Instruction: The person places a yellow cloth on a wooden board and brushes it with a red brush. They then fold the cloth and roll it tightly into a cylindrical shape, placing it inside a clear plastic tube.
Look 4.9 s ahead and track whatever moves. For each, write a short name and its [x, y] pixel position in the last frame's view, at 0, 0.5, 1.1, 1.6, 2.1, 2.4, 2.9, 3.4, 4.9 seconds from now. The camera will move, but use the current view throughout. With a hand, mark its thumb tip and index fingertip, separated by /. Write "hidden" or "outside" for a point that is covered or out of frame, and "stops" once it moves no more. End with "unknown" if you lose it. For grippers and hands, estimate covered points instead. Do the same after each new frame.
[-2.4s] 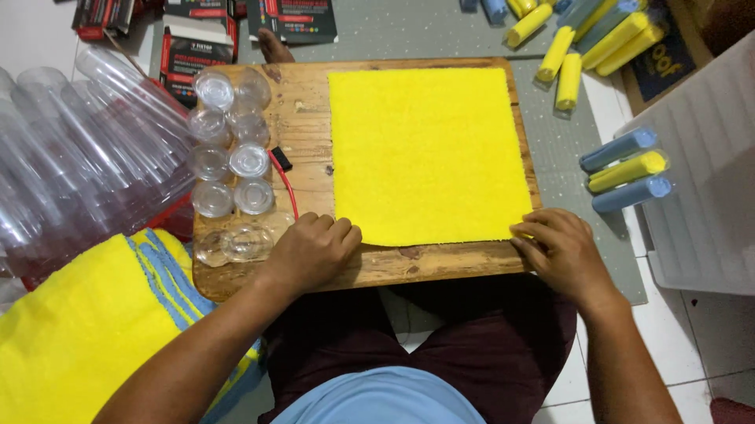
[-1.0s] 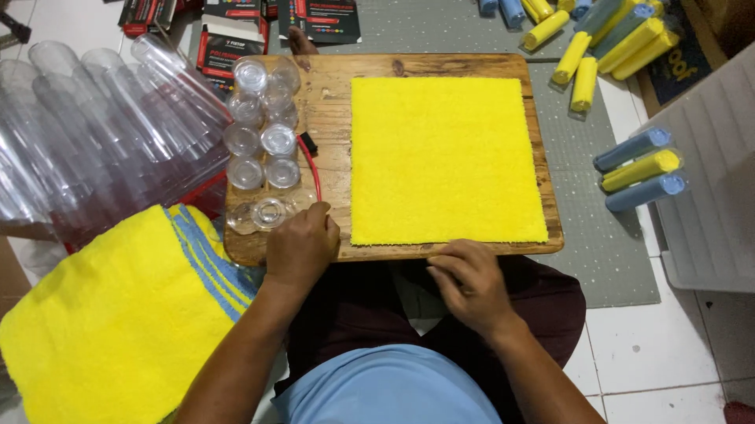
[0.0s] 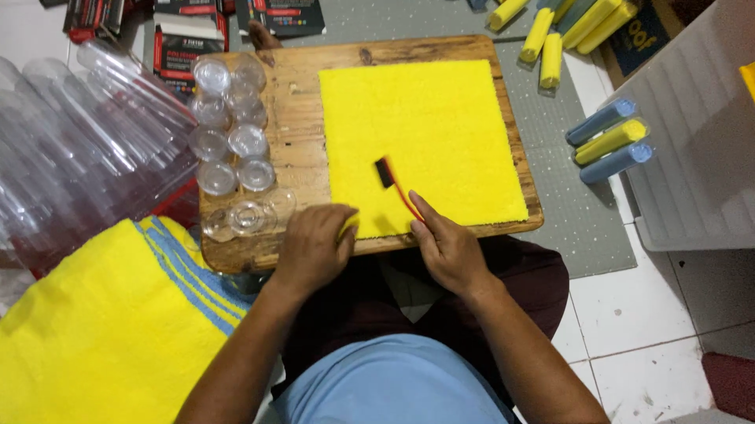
red brush with black bristles: [401, 194] [362, 235] [540, 225] [357, 219] [507, 210] [475, 198] [405, 207] [512, 180] [379, 190]
left hand: [360, 233]/[357, 214] [343, 241]/[334, 203] [346, 236]/[346, 224] [351, 230]/[342, 226] [350, 231]/[343, 229] [352, 225]/[344, 222] [354, 226]/[346, 221] [353, 219]/[346, 213] [348, 221]/[340, 198]
right hand: [416, 227]/[410, 198] [392, 259]/[370, 238] [553, 255]/[542, 226] [392, 249]/[366, 223] [523, 242]/[507, 220] [491, 232]/[482, 209] [431, 236]/[412, 219] [520, 220]/[510, 198] [411, 220]/[387, 195]

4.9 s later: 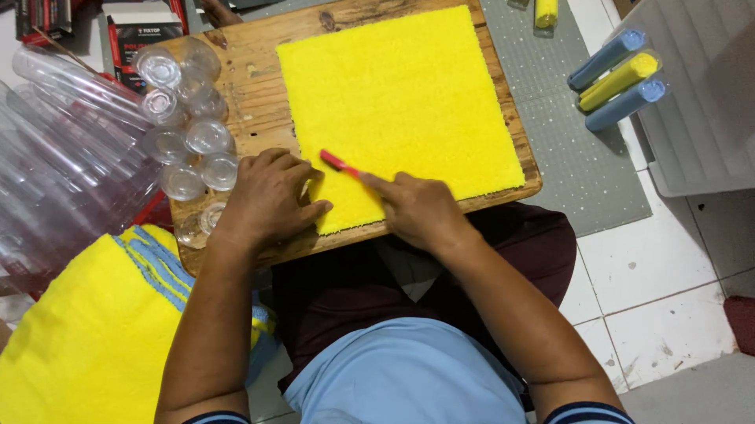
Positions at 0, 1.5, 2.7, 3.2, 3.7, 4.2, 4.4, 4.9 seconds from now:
red brush with black bristles: [352, 171] [504, 136] [509, 118] [335, 145] [494, 117] [324, 136] [347, 128] [497, 91]
left hand: [325, 207]/[315, 184] [321, 192]/[316, 173] [317, 175]/[315, 158] [312, 159]/[312, 146] [314, 161]/[311, 145] [313, 153]/[311, 141] stops
right hand: [390, 200]/[360, 176] [527, 166]/[508, 142] [517, 150]/[507, 123] [361, 171]/[339, 150] [507, 145]/[494, 120] [351, 161]/[332, 137] [372, 152]/[351, 132] [506, 121]/[498, 94]

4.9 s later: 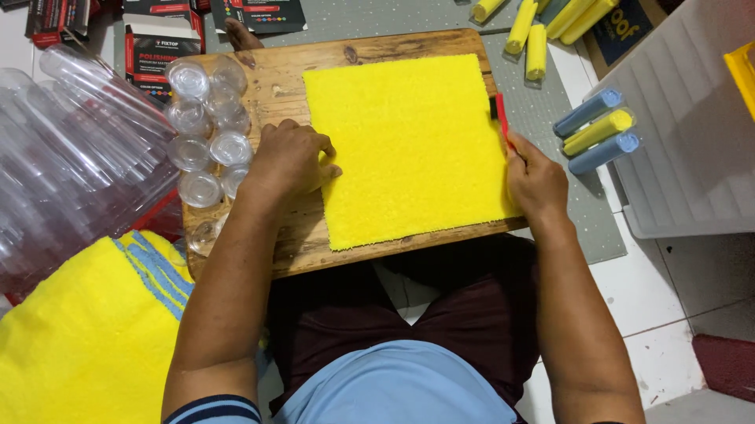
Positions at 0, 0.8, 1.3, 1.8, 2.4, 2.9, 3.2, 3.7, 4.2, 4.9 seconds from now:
red brush with black bristles: [505, 128] [453, 134] [412, 118] [427, 127] [385, 109] [432, 113] [497, 96] [355, 110] [487, 84] [414, 87]
left hand: [330, 167]/[328, 156] [328, 158]/[328, 142] [332, 146]/[328, 134] [332, 148]/[327, 133] [335, 139]/[331, 128] [332, 143]/[325, 129] [333, 142]/[326, 128] [331, 135]/[325, 119] [331, 132]/[327, 116] [329, 117]/[320, 100]
right hand: [512, 155]/[505, 131] [469, 160]/[451, 139] [432, 154]/[423, 128] [443, 152]/[427, 132] [410, 142]/[401, 124] [447, 140]/[431, 120] [499, 125]/[493, 102] [372, 132]/[356, 115] [491, 111]/[483, 91] [429, 111]/[414, 93]

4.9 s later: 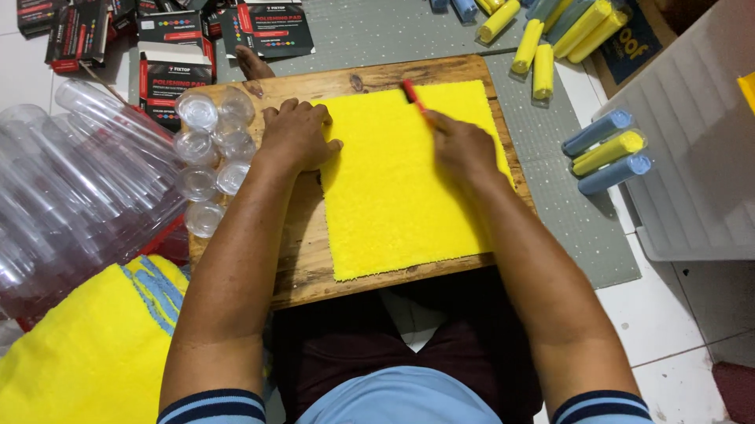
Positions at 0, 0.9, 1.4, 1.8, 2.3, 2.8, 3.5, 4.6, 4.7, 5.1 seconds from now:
yellow microfiber cloth: [414, 178] [418, 175] [418, 175] [418, 175] [419, 178] [420, 173] [419, 196] [415, 159] [414, 154] [409, 150]
red brush with black bristles: [422, 110] [492, 91] [305, 204] [291, 217] [306, 221] stops
left hand: [337, 140]/[329, 122] [337, 142]/[325, 124] [300, 232]/[299, 224] [293, 242]/[293, 233] [354, 278]/[346, 265] [350, 274]/[346, 266] [347, 296]/[344, 288] [328, 155]/[320, 153] [322, 138]/[316, 133] [322, 120]/[316, 116]
right hand: [437, 135]/[422, 116] [497, 126]/[491, 102] [316, 245]/[310, 218] [306, 278]/[301, 240] [502, 251]/[501, 241] [509, 243]/[511, 239] [513, 260]/[515, 259] [520, 137]/[517, 128] [507, 114]/[504, 108] [480, 103]/[477, 93]

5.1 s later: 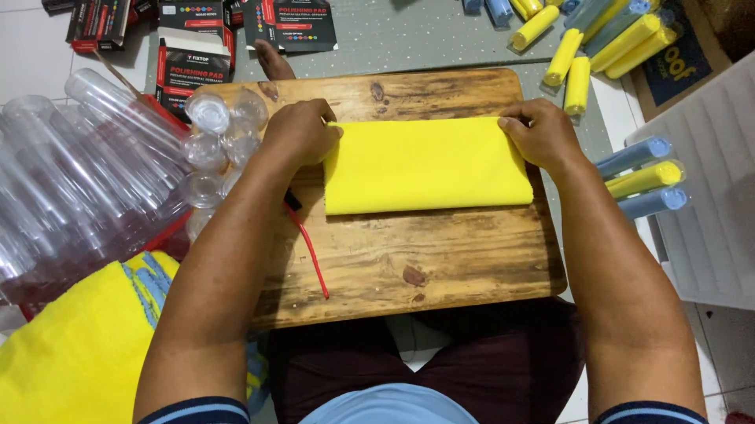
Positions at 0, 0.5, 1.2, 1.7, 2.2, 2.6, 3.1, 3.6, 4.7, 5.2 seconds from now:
yellow microfiber cloth: [425, 165] [425, 168] [428, 165] [397, 161] [409, 196] [416, 196] [418, 195] [415, 191] [418, 196] [414, 186]
left hand: [336, 129]/[330, 123] [337, 137]/[329, 129] [323, 133]/[333, 112] [305, 39]/[309, 8] [421, 87]/[440, 64] [432, 98]/[448, 79] [431, 144]/[432, 128] [409, 178]/[400, 143] [418, 146]/[405, 106] [424, 151]/[410, 108]
right hand: [506, 122]/[504, 111] [504, 128]/[502, 119] [529, 131]/[522, 125] [500, 278]/[477, 259] [446, 284]/[441, 275] [467, 274]/[464, 267] [449, 270]/[449, 258] [389, 255]/[401, 209] [382, 249]/[389, 208] [405, 233]/[414, 196]

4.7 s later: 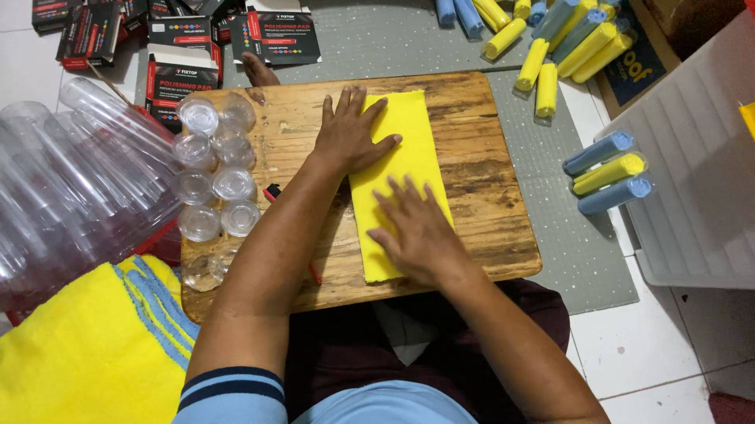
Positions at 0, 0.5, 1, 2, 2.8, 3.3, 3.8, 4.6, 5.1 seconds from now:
clear plastic tube: [120, 120] [120, 120] [120, 120] [124, 113] [89, 65] [303, 186] [324, 188] stops
left hand: [397, 139]/[384, 105] [402, 144]/[388, 106] [210, 162]/[191, 129] [138, 161]/[148, 150] [145, 191]/[152, 163] [294, 257]/[278, 231] [385, 270]/[381, 248] [382, 269]/[377, 268] [378, 276]/[381, 269]
right hand: [366, 233]/[372, 196] [388, 220]/[396, 187] [201, 129]/[196, 113] [111, 120]/[111, 84] [61, 40]/[83, 39] [275, 191]/[293, 137] [387, 237]/[388, 214] [432, 262]/[430, 252] [433, 265]/[427, 254]

